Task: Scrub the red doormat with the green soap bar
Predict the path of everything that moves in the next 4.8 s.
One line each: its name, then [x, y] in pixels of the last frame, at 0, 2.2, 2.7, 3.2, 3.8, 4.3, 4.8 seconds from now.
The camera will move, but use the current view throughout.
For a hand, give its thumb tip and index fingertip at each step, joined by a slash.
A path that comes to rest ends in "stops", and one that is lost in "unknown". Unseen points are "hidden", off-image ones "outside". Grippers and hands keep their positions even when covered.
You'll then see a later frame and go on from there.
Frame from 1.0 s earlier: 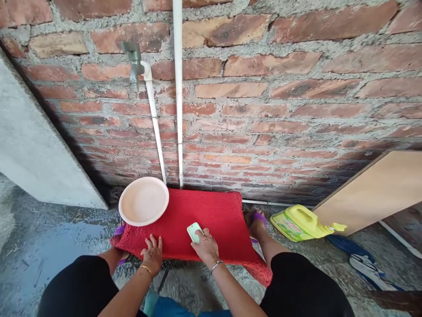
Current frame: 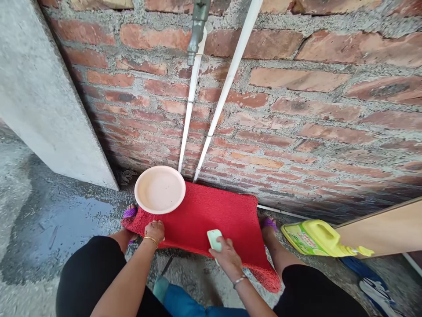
green soap bar: [215, 240] hidden hidden [263, 234] [247, 226] [218, 216] [259, 226]
left hand: [160, 239]/[160, 225] [169, 234]/[165, 228] stops

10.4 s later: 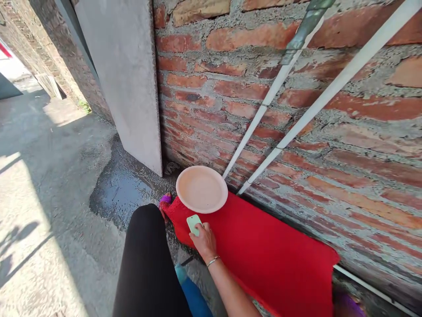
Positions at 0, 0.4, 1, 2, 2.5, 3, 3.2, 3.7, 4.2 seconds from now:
green soap bar: [194, 225] [215, 235] [181, 209] [221, 247] [209, 238] [214, 242] [213, 245] [218, 250] [244, 263]
right hand: [194, 234]/[194, 229] [212, 242]/[213, 238] [179, 216]/[181, 211] [216, 256]/[219, 249] [205, 249]/[207, 240] [210, 251]/[213, 243] [212, 257]/[212, 248] [217, 262]/[219, 253] [240, 275]/[242, 265]

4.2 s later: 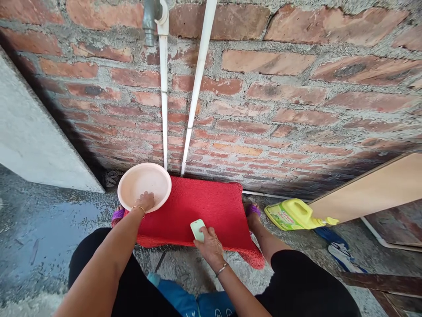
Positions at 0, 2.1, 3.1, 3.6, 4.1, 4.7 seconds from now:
green soap bar: [198, 230] [217, 216] [177, 204] [199, 203] [193, 198] [188, 192]
right hand: [198, 241]/[198, 232] [210, 220]/[213, 217] [176, 212]/[177, 207] [194, 208]/[197, 206] [189, 204]/[192, 200] [186, 199]/[188, 195]

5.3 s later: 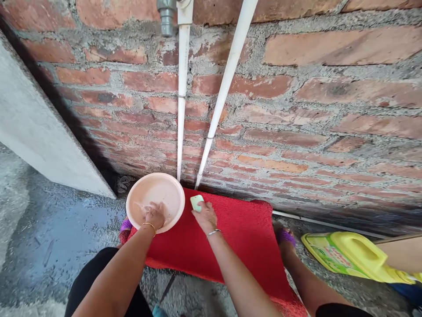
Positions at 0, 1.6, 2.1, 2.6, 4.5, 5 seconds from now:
green soap bar: [197, 203] hidden hidden [255, 219] [260, 262] [298, 284]

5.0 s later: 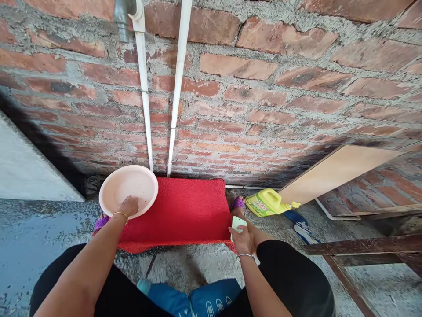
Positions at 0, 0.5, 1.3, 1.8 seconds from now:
green soap bar: [239, 225] [221, 230] [182, 252] hidden
right hand: [229, 226]/[234, 227] [215, 238]/[220, 230] [186, 252]/[182, 253] [216, 239]/[218, 231]

